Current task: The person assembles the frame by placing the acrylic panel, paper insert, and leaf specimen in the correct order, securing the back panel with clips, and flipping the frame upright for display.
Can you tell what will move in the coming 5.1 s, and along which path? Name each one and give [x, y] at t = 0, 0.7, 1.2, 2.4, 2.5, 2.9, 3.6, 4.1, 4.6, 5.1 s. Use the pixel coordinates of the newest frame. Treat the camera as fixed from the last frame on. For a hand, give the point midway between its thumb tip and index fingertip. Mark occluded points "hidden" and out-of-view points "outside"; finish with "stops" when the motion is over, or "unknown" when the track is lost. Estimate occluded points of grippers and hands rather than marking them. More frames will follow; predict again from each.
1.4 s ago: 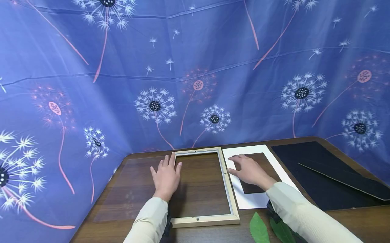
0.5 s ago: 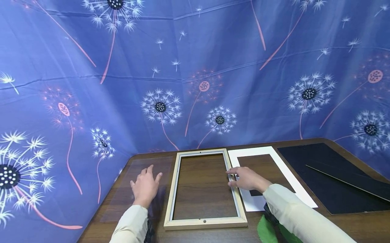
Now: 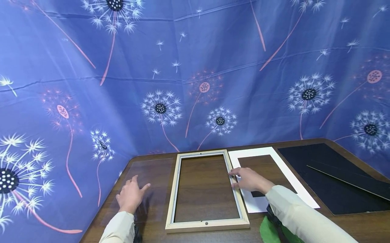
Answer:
clear acrylic panel: [143, 189] [143, 189] [145, 188] [144, 190] [144, 190] [144, 185] [144, 173] [140, 162] [164, 158] [186, 165]
left hand: [145, 182] [130, 197] [127, 203] [120, 204] [121, 203] [119, 192] [120, 177] [114, 161] [138, 162] [158, 172]

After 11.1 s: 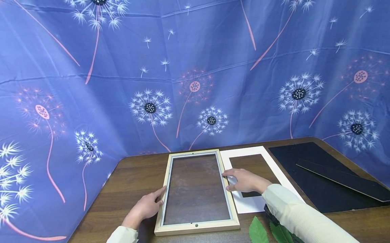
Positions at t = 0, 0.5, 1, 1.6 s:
right hand: [227, 185] [227, 185] [228, 185] [242, 173]

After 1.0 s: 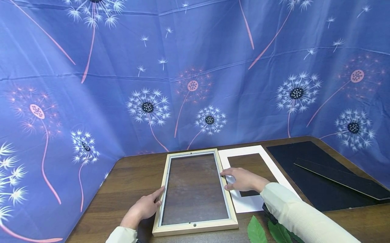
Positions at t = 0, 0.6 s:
right hand: [226, 184] [241, 173]

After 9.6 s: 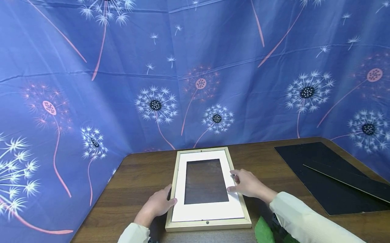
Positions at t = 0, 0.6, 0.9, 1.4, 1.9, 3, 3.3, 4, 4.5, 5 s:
left hand: [176, 195] [185, 198] [182, 199] [178, 196] stops
right hand: [233, 183] [236, 194] [237, 194] [238, 186] [240, 188] [243, 188] [242, 188] [254, 186] [266, 197] [272, 209]

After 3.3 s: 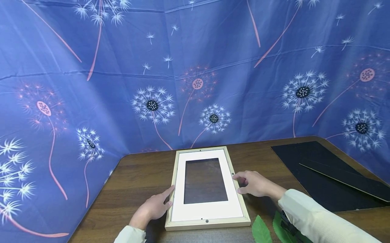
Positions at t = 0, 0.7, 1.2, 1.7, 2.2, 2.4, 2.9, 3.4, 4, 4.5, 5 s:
green leaf: [261, 232] [261, 232] [261, 232] [261, 232] [261, 232] [261, 232] [262, 233] [261, 228] [260, 223] stops
right hand: [239, 187] [250, 185] [263, 196] [269, 208] [272, 223] [271, 227] [270, 236] unknown

